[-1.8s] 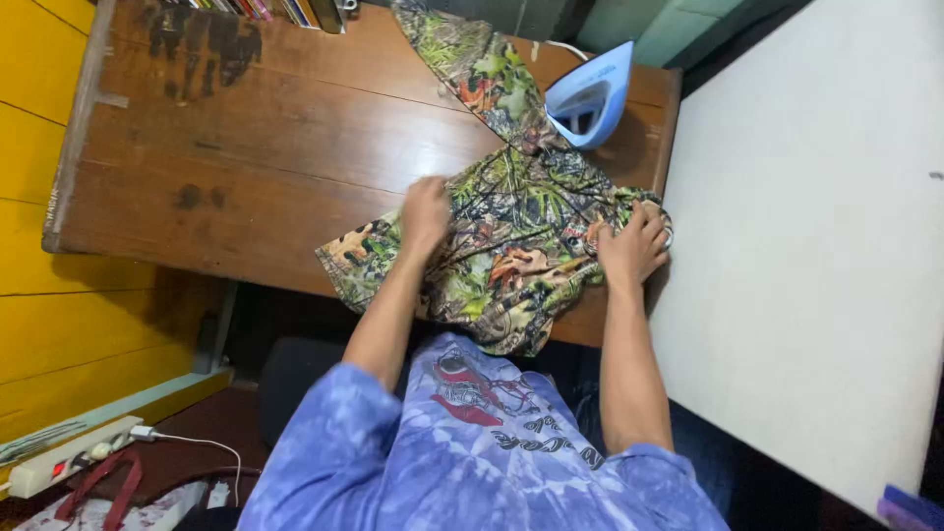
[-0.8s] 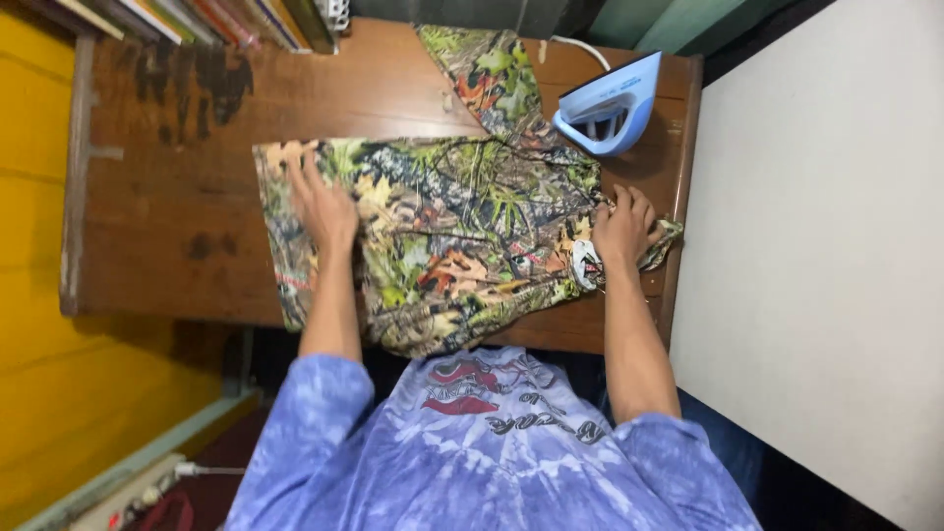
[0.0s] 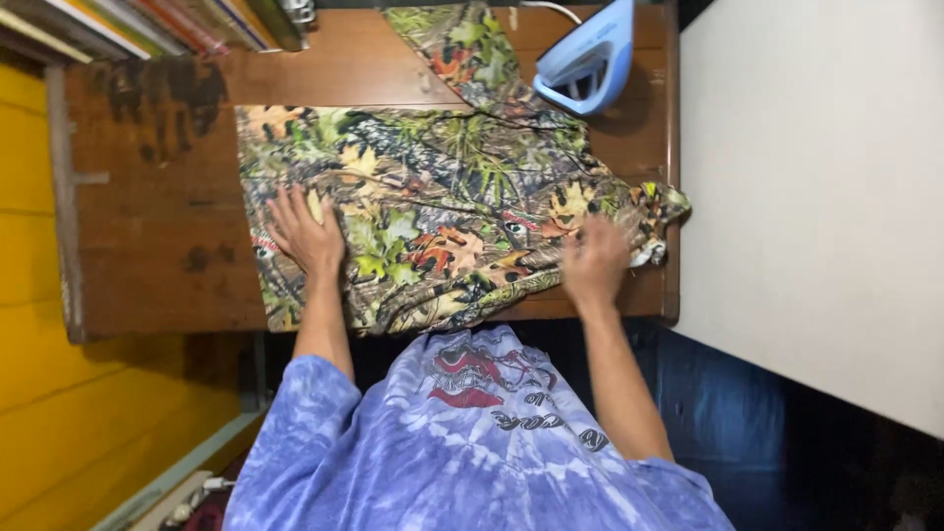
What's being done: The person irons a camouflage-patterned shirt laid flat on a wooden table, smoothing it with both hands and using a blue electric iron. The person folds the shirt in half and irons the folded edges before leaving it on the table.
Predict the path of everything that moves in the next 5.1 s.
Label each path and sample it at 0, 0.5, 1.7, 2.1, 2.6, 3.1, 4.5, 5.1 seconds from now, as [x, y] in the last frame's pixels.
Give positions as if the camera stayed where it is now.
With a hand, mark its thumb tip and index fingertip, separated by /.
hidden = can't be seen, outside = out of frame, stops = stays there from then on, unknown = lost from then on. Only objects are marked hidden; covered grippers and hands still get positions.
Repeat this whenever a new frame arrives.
camouflage shirt: [435, 209] [431, 208] [438, 225] [436, 225] [415, 201] [409, 201] [405, 208] [405, 208]
blue electric iron: [587, 65] [587, 65] [587, 65] [587, 65] [587, 65] [587, 65] [607, 27] [541, 88]
left hand: [328, 201]/[296, 182] [343, 272]/[309, 252] [409, 299]/[387, 270] [383, 216]/[352, 192] [318, 141]/[290, 107] [309, 138]/[283, 102] [345, 148]/[329, 116] [341, 148]/[329, 121]
right hand: [569, 238]/[579, 224] [533, 306]/[523, 298] [577, 306]/[583, 298] [532, 202]/[543, 176] [550, 137]/[577, 126] [511, 130]/[534, 109] [635, 53]/[650, 19] [569, 98]/[579, 67]

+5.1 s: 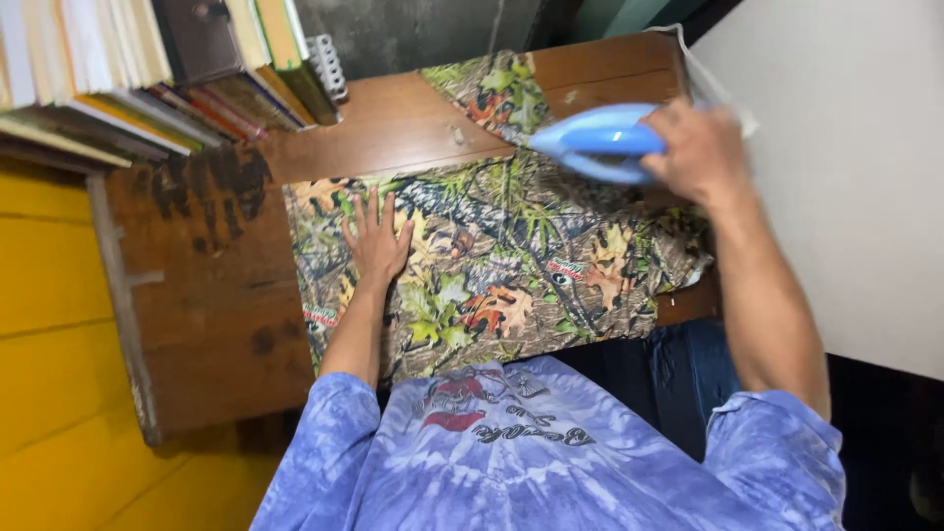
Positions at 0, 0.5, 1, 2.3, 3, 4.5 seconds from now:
blue electric iron: [608, 143] [445, 224] [529, 208] [531, 197] [510, 195] [648, 167]
left hand: [410, 219]/[391, 193] [357, 248]/[343, 226] [363, 249]/[340, 224] [375, 224]/[352, 197] [344, 231]/[324, 207] [569, 160]/[577, 147]
right hand: [639, 151]/[643, 119] [452, 231]/[442, 209] [545, 214]/[538, 195] [519, 188]/[544, 186] [512, 191]/[536, 182] [637, 184]/[658, 174]

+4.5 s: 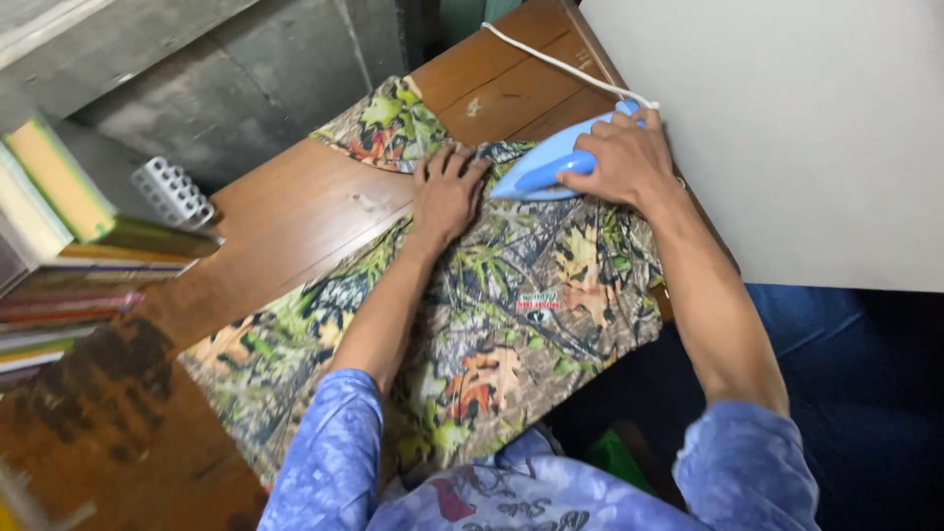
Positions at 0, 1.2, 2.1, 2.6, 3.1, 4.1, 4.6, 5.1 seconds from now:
camouflage shirt: [450, 317] [450, 317] [450, 317] [458, 307] [454, 312] [452, 305] [450, 301] [441, 300]
blue electric iron: [568, 159] [568, 39] [513, 72] stops
left hand: [481, 180]/[485, 163] [486, 200]/[481, 181] [553, 186]/[544, 147] [564, 191]/[553, 148] [493, 174]/[490, 151] [446, 196]/[446, 169] [440, 190]/[436, 170] [311, 323]/[276, 301]
right hand: [566, 179]/[584, 158] [577, 54]/[588, 52] [587, 207]/[594, 191] [677, 261]/[706, 240] [522, 184]/[527, 162] [502, 181]/[522, 148] [503, 184]/[523, 148] [455, 222]/[457, 192]

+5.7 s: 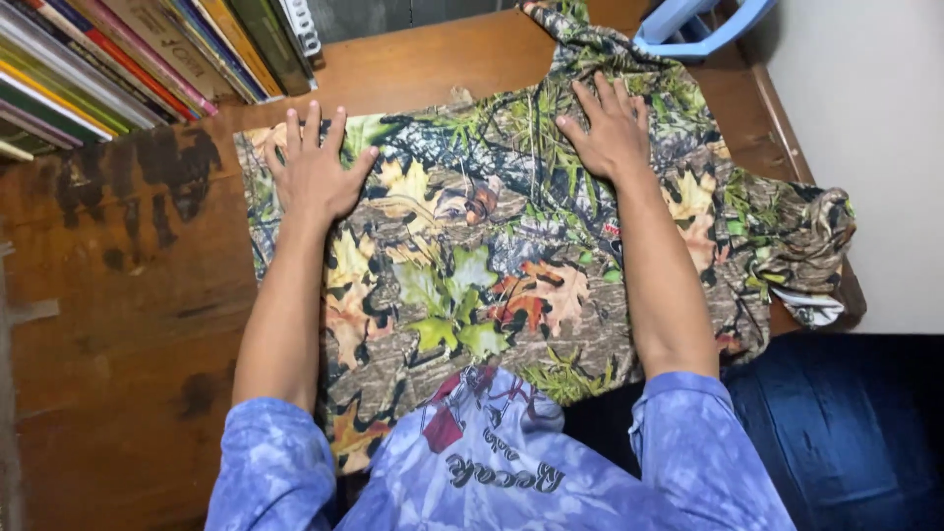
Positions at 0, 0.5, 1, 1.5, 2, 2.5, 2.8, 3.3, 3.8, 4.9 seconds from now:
left hand: [373, 152]/[344, 114] [354, 150]/[336, 121] [357, 152]/[338, 124] [352, 146]/[335, 119] [497, 237]/[477, 245] [571, 383]/[593, 333] [569, 373]/[580, 339] [594, 407]/[604, 386] [672, 347]/[703, 317] [616, 266]/[631, 235]
right hand: [557, 116]/[576, 85] [557, 111]/[575, 78] [561, 114]/[579, 87] [629, 104]/[636, 77] [757, 275]/[778, 262] [748, 351]/[747, 360] [745, 336]/[744, 348] [760, 342]/[755, 345] [784, 335]/[783, 330] [716, 223]/[725, 203]

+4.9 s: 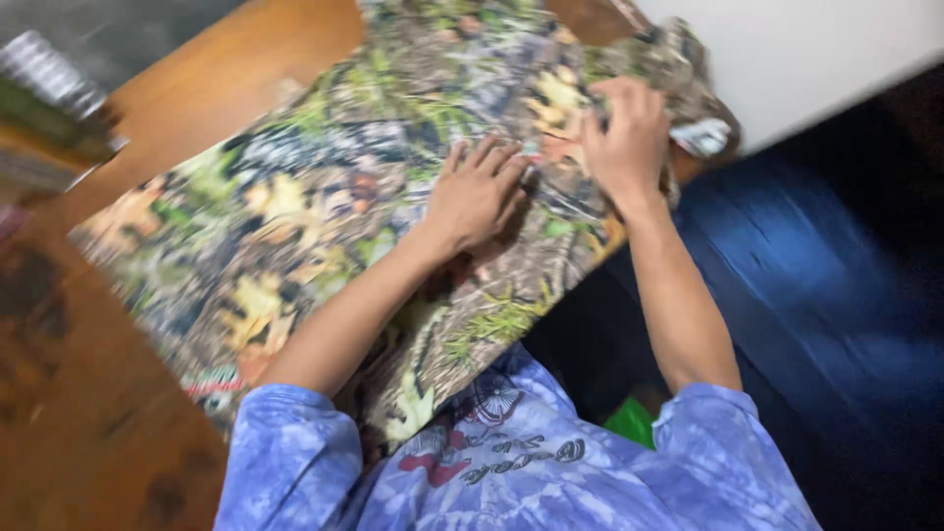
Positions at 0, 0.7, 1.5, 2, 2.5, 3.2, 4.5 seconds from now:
camouflage shirt: [406, 192] [406, 192] [396, 191] [381, 201] [401, 197] stops
left hand: [523, 193]/[526, 159] [205, 238]/[168, 219] [100, 204]/[108, 205] [111, 237]/[110, 206] [249, 328]/[198, 302] [386, 121]/[367, 86] [370, 92]/[364, 67]
right hand: [593, 115]/[593, 92] [263, 226]/[244, 167] [215, 147]/[230, 141] [195, 206]/[186, 188] [232, 295]/[197, 251] [460, 39]/[463, 11] outside

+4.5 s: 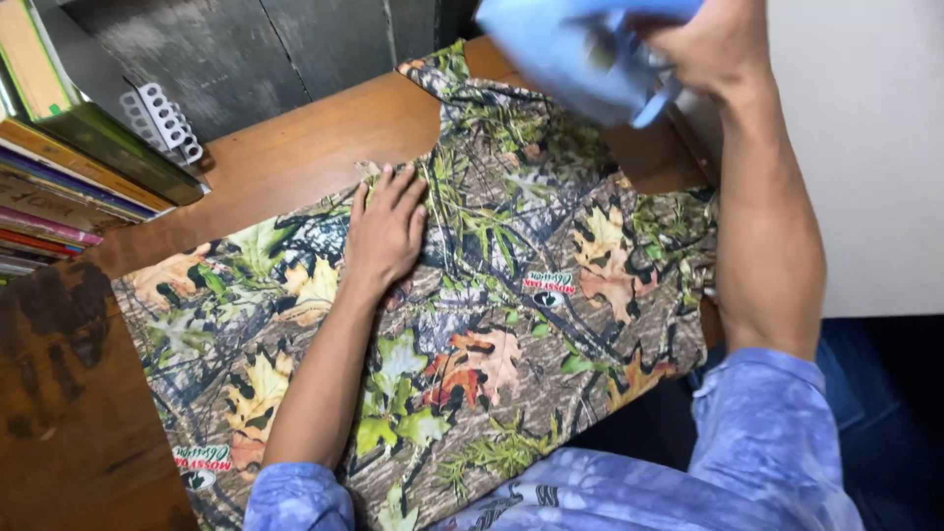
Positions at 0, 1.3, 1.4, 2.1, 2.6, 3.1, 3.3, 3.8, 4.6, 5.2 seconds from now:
blue electric iron: [590, 52] [526, 190] [487, 203] [465, 236] [458, 248] [251, 356] [295, 330] [449, 224] [368, 225] [466, 203]
left hand: [425, 206]/[425, 179] [312, 251]/[305, 217] [279, 269]/[268, 236] [214, 303]/[198, 266] [202, 345]/[191, 316] [182, 409]/[163, 376] [180, 411]/[163, 377] [194, 335]/[179, 298] [184, 310]/[158, 272] [149, 307]/[138, 282]
right hand: [635, 56]/[659, 41] [540, 179]/[551, 152] [503, 190]/[514, 164] [444, 216]/[482, 205] [441, 231]/[473, 214] [217, 363]/[230, 316] [255, 335]/[283, 291] [424, 207]/[448, 183] [328, 221]/[346, 174] [448, 188]/[453, 154]

